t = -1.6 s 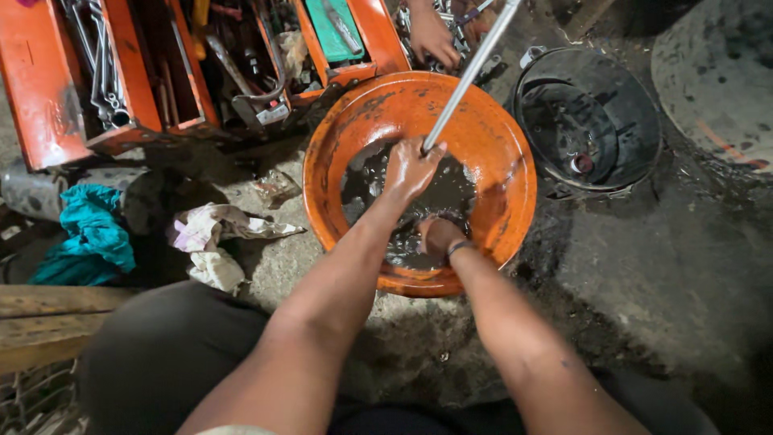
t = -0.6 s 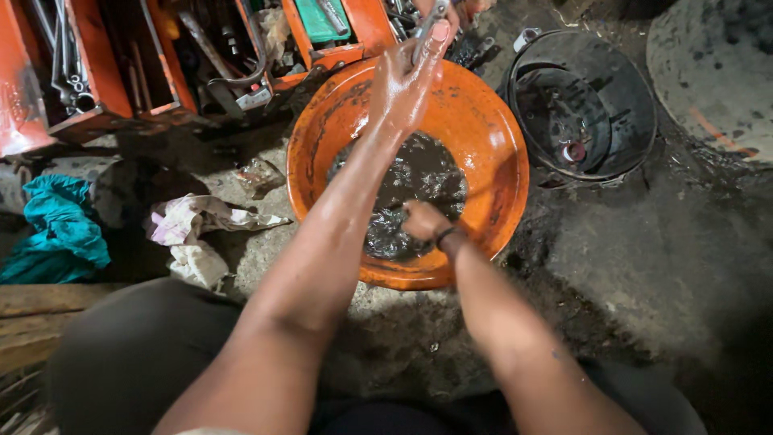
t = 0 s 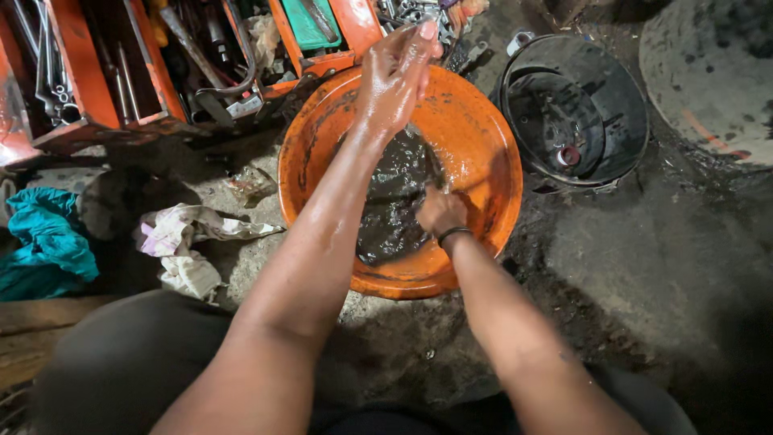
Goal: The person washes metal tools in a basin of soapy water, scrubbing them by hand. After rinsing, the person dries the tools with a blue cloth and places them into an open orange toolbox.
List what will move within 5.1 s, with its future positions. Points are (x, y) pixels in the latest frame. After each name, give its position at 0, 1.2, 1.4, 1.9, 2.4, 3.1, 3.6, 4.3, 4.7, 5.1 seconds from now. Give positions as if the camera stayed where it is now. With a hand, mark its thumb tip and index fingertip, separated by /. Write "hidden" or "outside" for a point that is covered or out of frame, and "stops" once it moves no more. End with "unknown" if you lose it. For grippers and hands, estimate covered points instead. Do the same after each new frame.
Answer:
long L-shaped metal wrench: hidden hidden hidden (437, 83) (416, 127) (388, 176) (404, 131) (480, 120) (567, 126) (563, 132)
small dark scrubbing rag: hidden (478, 51) (479, 48) (455, 105) (403, 169) (394, 237) stops
left hand: (428, 38)/(437, 54) (454, 85)/(476, 66) (457, 78)/(473, 69) (436, 87)/(449, 95) (392, 149)/(397, 151) (425, 77)/(419, 107) (368, 51)/(380, 68) (437, 116)/(434, 134) (419, 238)/(401, 194) (422, 230)/(401, 194)
right hand: (422, 211)/(427, 197) (465, 60)/(476, 39) (466, 46)/(486, 33) (447, 101)/(443, 89) (392, 175)/(397, 153) (404, 177)/(394, 191) (406, 175)/(417, 184) (484, 156)/(493, 171) (566, 165)/(576, 172) (558, 170)/(563, 171)

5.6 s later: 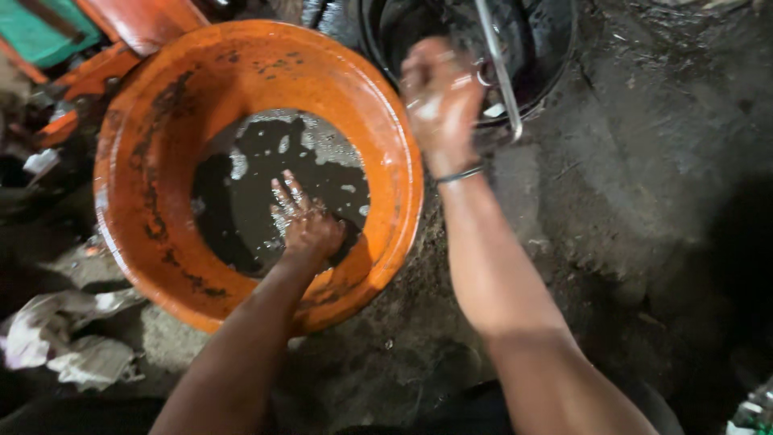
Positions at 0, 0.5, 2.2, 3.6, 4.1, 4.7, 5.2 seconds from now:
orange plastic basin: (258, 178) (258, 178) (258, 178) (258, 178) (266, 209) (238, 218) (280, 209)
left hand: (340, 226)/(319, 213) (334, 232)/(329, 187) (268, 172)/(263, 151) (174, 131)/(110, 123) (103, 182)/(92, 196) outside (51, 148)/(57, 159)
right hand: (415, 61)/(412, 54) (359, 225)/(358, 205) (340, 195)/(342, 181) (403, 220)/(392, 214) (407, 210)/(400, 203) (421, 214)/(405, 192) (468, 191)/(451, 164)

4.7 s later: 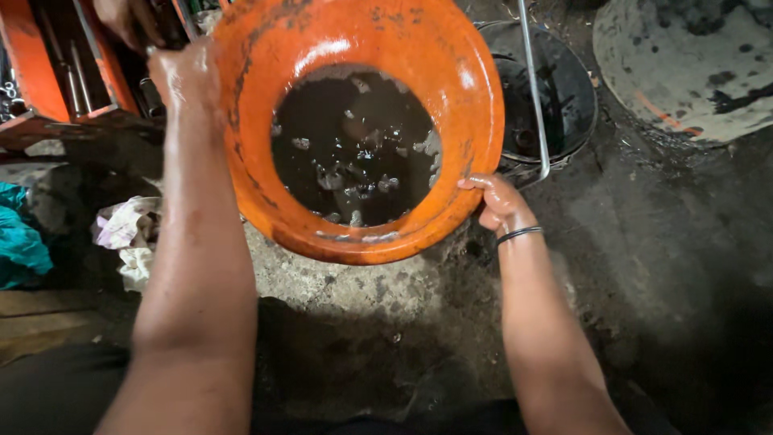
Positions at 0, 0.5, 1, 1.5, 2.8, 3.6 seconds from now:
orange plastic basin: (356, 127) (398, 118) (393, 119) (377, 110) outside outside
left hand: (210, 42)/(197, 52) (251, 60)/(244, 70) (252, 73)/(245, 81) (233, 30)/(218, 50) outside outside
right hand: (461, 182)/(451, 169) (504, 155)/(494, 145) (490, 159)/(478, 154) (473, 165)/(462, 158) (484, 41)/(498, 19) outside

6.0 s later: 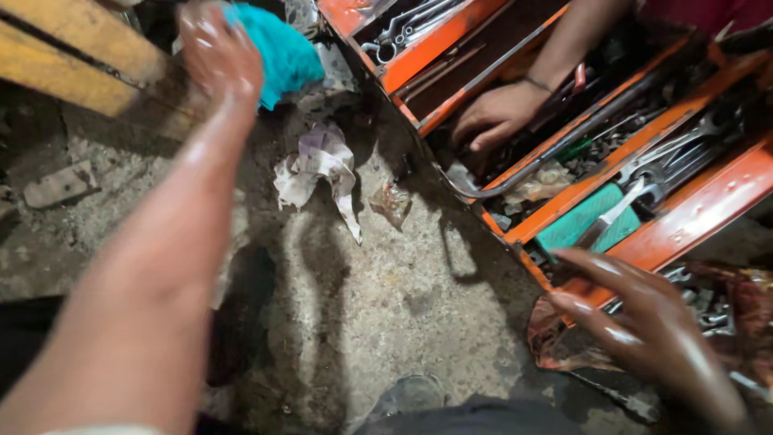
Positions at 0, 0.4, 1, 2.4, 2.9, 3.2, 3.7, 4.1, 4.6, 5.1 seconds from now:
blue cloth: (275, 54) (330, 70) (487, 117) outside (616, 339) (754, 390) (548, 312) (660, 408) (666, 401) outside
right hand: (557, 301)/(561, 253) (355, 128)/(345, 106) (407, 95)/(400, 81) outside (680, 351)/(719, 336) outside (727, 353)/(714, 334) outside outside outside

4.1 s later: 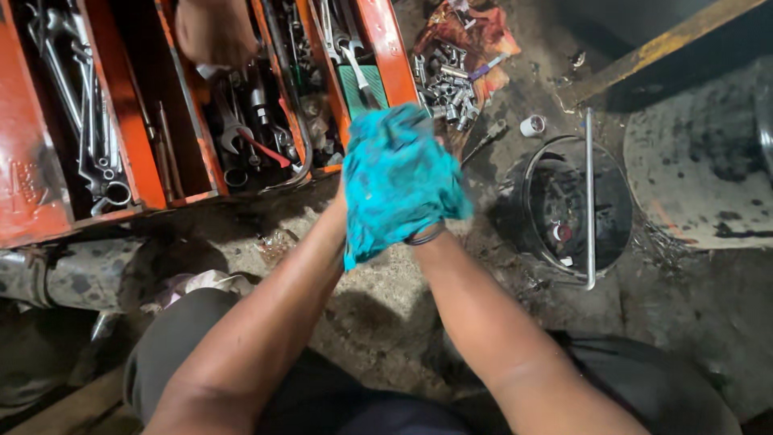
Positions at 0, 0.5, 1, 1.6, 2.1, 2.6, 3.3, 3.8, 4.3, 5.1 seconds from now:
blue cloth: (399, 179) (401, 167) (412, 147) (471, 150) (405, 161) (350, 185) (363, 114) (494, 105) (487, 104) (430, 109)
left hand: (404, 161)/(414, 144) (400, 151)/(409, 137) (329, 75)/(388, 91) (477, 174)/(444, 128) (410, 195)/(410, 151) (307, 123)/(338, 120) (333, 87)/(371, 70) (400, 187)/(410, 178) (392, 198)/(394, 197) (377, 214)/(377, 212)
right hand: (418, 125)/(406, 117) (422, 140)/(415, 127) (421, 117)/(409, 97) (483, 136)/(468, 114) (382, 160)/(371, 134) (360, 164)/(341, 136) (335, 111)/(315, 85) (506, 50)/(501, 51) (459, 110)/(452, 113) (405, 87)/(400, 91)

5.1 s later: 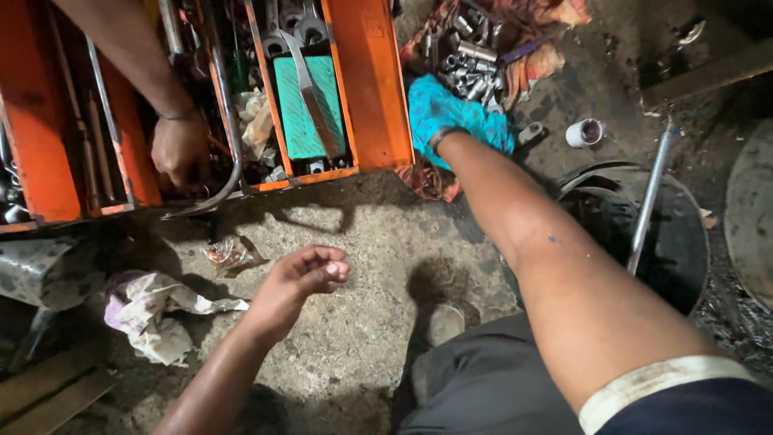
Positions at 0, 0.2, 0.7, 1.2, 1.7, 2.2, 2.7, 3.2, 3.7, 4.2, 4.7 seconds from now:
blue cloth: (453, 117) (461, 115) (223, 241) (137, 238) (39, 341) (106, 345) (59, 341) (88, 280) (148, 261) (38, 331) (89, 296)
large chrome socket: hidden hidden hidden (39, 259) (83, 270) (119, 274) (86, 262) (42, 245) (78, 215) outside (67, 247)
left hand: (336, 270)/(343, 260) (374, 268)/(376, 258) (261, 228)/(261, 192) (64, 280)/(44, 264) (66, 302)/(77, 272) (84, 301)/(92, 291) outside (69, 243)/outside (21, 255)/(101, 220) outside outside/(78, 231)
right hand: (423, 86)/(419, 89) (457, 77)/(450, 71) (90, 340)/(39, 311) (70, 155)/(48, 138) outside (103, 380)/(79, 352) outside (31, 278)/(24, 254) (117, 202)/(108, 209) (12, 327)/(9, 341) (27, 300)/(20, 270)

